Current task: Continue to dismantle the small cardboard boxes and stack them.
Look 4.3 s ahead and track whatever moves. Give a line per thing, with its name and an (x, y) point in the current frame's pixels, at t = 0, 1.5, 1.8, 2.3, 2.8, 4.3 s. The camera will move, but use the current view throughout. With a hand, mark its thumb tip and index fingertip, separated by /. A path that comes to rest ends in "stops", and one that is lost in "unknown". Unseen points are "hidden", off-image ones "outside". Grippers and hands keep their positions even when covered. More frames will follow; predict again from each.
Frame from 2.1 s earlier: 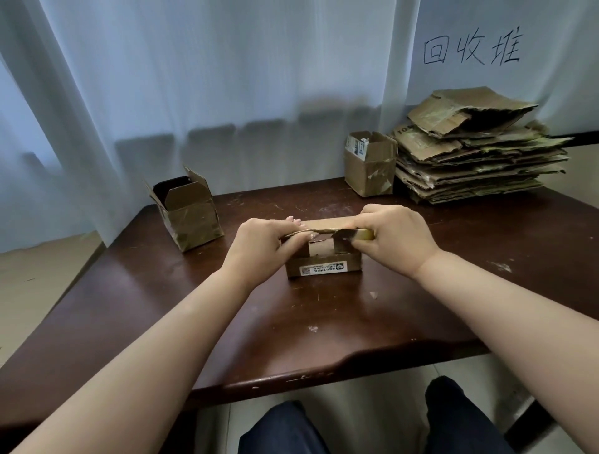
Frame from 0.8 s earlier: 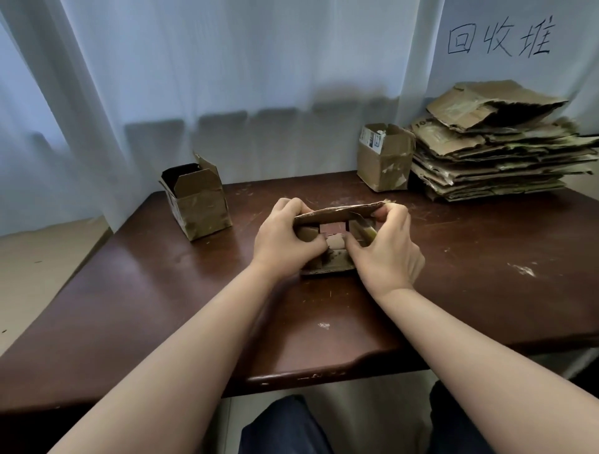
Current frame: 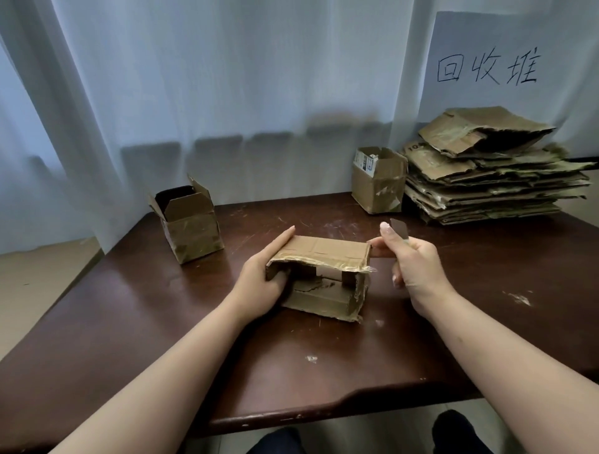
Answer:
small cardboard box with barcode label: (321, 274) (324, 287) (350, 303) (359, 307) (335, 280) (375, 207)
yellow utility knife: (401, 234) (365, 236) (401, 253) (397, 275) (353, 268) (429, 217)
left hand: (283, 271)/(294, 228) (298, 227)/(305, 240) (344, 272)/(322, 250) (357, 291)/(341, 260) (334, 289)/(321, 258) (334, 212)/(317, 200)
right hand: (383, 223)/(372, 245) (342, 247)/(338, 245) (374, 270)/(376, 251) (374, 274)/(387, 263) (353, 268)/(351, 245) (415, 206)/(438, 197)

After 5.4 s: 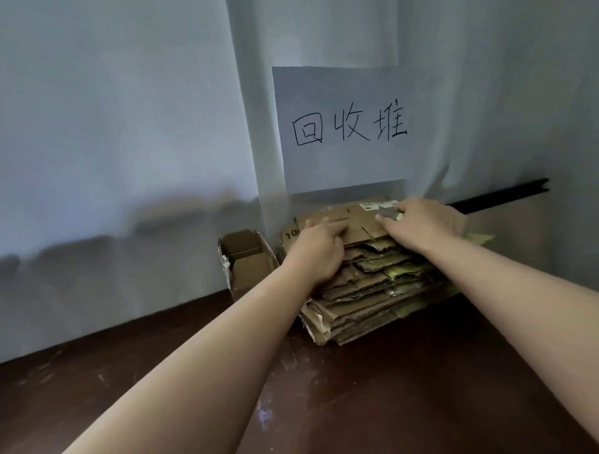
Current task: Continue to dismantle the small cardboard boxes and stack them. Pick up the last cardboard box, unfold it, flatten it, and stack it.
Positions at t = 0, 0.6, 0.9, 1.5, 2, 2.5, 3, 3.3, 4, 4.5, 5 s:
small cardboard box with barcode label: (358, 223) (358, 236) (362, 203) stops
small cardboard box with white-labelled flap: (249, 264) (249, 264) (249, 264) (252, 280) (209, 358) (153, 432) (160, 426) (156, 431) (157, 427) (151, 432) (155, 434)
yellow utility knife: (395, 215) (396, 241) (403, 229) (330, 265) (271, 350) (193, 425) outside outside outside outside outside
left hand: (336, 232)/(347, 216) (351, 261)/(341, 244) (356, 245)/(332, 207) (269, 286)/(251, 228) (147, 437)/(159, 370) outside outside/(116, 435) outside/(109, 446) outside/(114, 444) outside/(106, 453) outside
right hand: (374, 212)/(392, 215) (374, 235)/(391, 228) (385, 223)/(396, 188) (328, 260)/(325, 224) (237, 354)/(259, 313) (141, 442)/(193, 417) outside/(222, 447) outside outside outside outside

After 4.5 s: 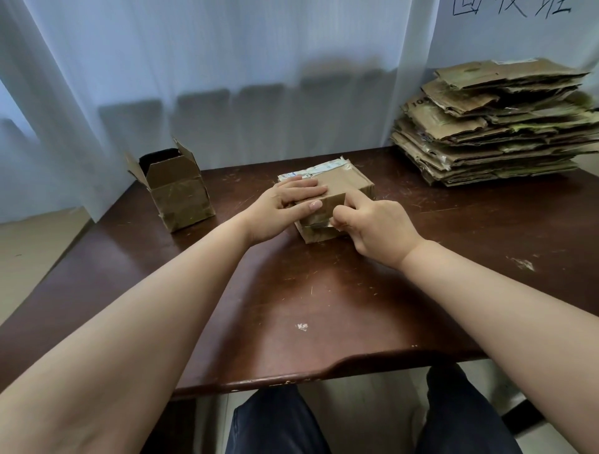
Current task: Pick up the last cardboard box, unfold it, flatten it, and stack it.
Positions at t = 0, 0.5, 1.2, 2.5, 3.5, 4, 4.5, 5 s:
small cardboard box with white-labelled flap: (328, 199) (331, 201) (332, 195) (327, 195) (339, 189) (348, 190) (364, 190) (370, 187)
yellow utility knife: (332, 223) (369, 212) (392, 208) (387, 217) (387, 210) (398, 204) (411, 196) (411, 204)
left hand: (318, 202)/(326, 187) (320, 202)/(328, 188) (335, 200)/(337, 175) (330, 189)/(329, 174) (354, 193)/(351, 174) (369, 177)/(361, 167) (388, 170)/(369, 173) (393, 160)/(372, 166)
right hand: (347, 228)/(342, 225) (383, 221)/(379, 218) (392, 208)/(395, 206) (394, 212)/(392, 212) (393, 212)/(392, 212) (402, 208)/(400, 208) (414, 206)/(415, 203) (418, 217)/(415, 213)

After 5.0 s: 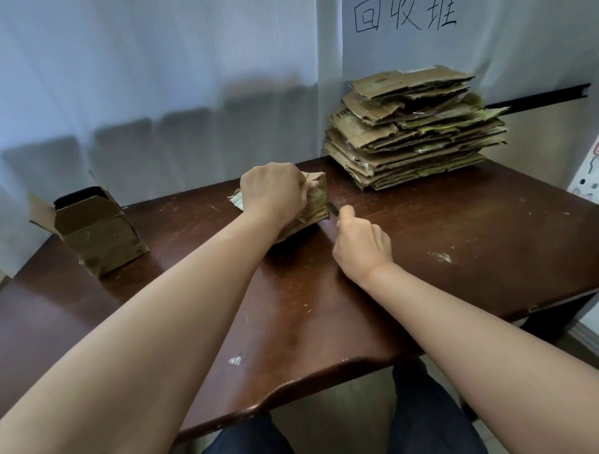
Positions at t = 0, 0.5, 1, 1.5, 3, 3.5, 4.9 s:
small cardboard box with white-labelled flap: (292, 204) (250, 220) (245, 223) (244, 227) (245, 224) (241, 212) (255, 221)
yellow utility knife: (337, 214) (325, 243) (300, 214) (276, 230) (293, 227) (284, 199) (305, 215)
left hand: (314, 175)/(297, 181) (241, 231)/(251, 211) (247, 227)/(250, 206) (241, 246)/(238, 218) (230, 229)/(225, 202) (211, 189)/(217, 203) (230, 213)/(222, 197)
right hand: (345, 226)/(342, 222) (324, 242)/(331, 238) (291, 219)/(288, 204) (265, 234)/(263, 213) (266, 237)/(292, 194) (257, 215)/(262, 204) (285, 214)/(297, 198)

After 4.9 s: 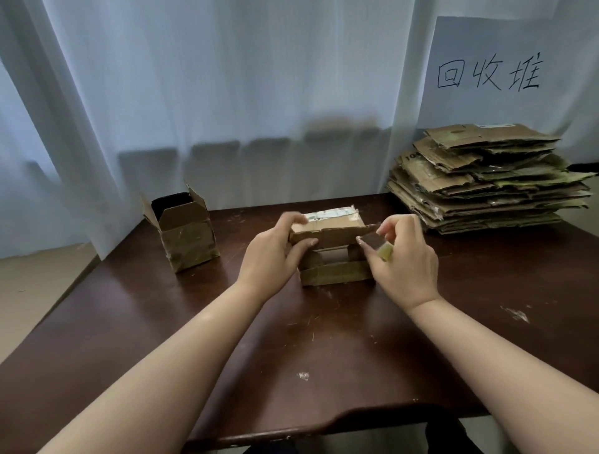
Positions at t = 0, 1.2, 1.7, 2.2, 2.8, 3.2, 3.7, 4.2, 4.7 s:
small cardboard box with white-labelled flap: (332, 246) (341, 239) (345, 248) (341, 256) (346, 265) (343, 265) (344, 270) (339, 277) (332, 271)
yellow utility knife: (382, 248) (390, 243) (382, 252) (414, 250) (385, 242) (378, 259) (380, 265) (379, 265) (395, 254)
left hand: (313, 235)/(306, 220) (343, 261)/(328, 231) (333, 269)/(340, 233) (303, 280)/(325, 243) (351, 254)/(338, 276) (360, 271)/(355, 247) (360, 276)/(351, 255) (330, 275)/(310, 243) (294, 265)/(264, 264)
right hand: (361, 244)/(377, 231) (360, 241)/(386, 229) (372, 252)/(386, 227) (395, 256)/(382, 250) (365, 244)/(381, 241) (374, 257)/(366, 240) (376, 260)/(373, 249) (372, 258)/(384, 254) (371, 252)/(399, 251)

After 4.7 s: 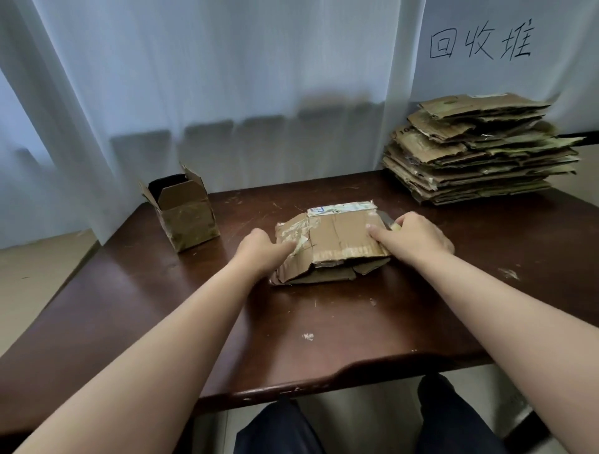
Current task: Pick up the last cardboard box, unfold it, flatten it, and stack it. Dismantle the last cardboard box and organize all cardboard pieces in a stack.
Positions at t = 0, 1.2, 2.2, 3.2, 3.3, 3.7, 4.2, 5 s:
small cardboard box with white-labelled flap: (330, 242) (496, 34) (464, 114) (469, 126) (474, 117) (464, 109) stops
yellow utility knife: (391, 223) (579, 32) (481, 113) (500, 125) (504, 120) (511, 104) (333, 183) (287, 200)
left hand: (294, 238)/(264, 239) (484, 38)/(449, 17) (480, 113)/(461, 97) (477, 128)/(450, 128) (479, 121)/(452, 126) (453, 120)/(443, 102) (273, 207)/(270, 184) (197, 205)/(204, 197)
right hand: (368, 221)/(395, 221) (555, 19)/(576, 16) (484, 111)/(474, 110) (504, 122)/(498, 123) (510, 115)/(502, 118) (516, 96)/(510, 99) (326, 199)/(336, 194) (281, 207)/(286, 213)

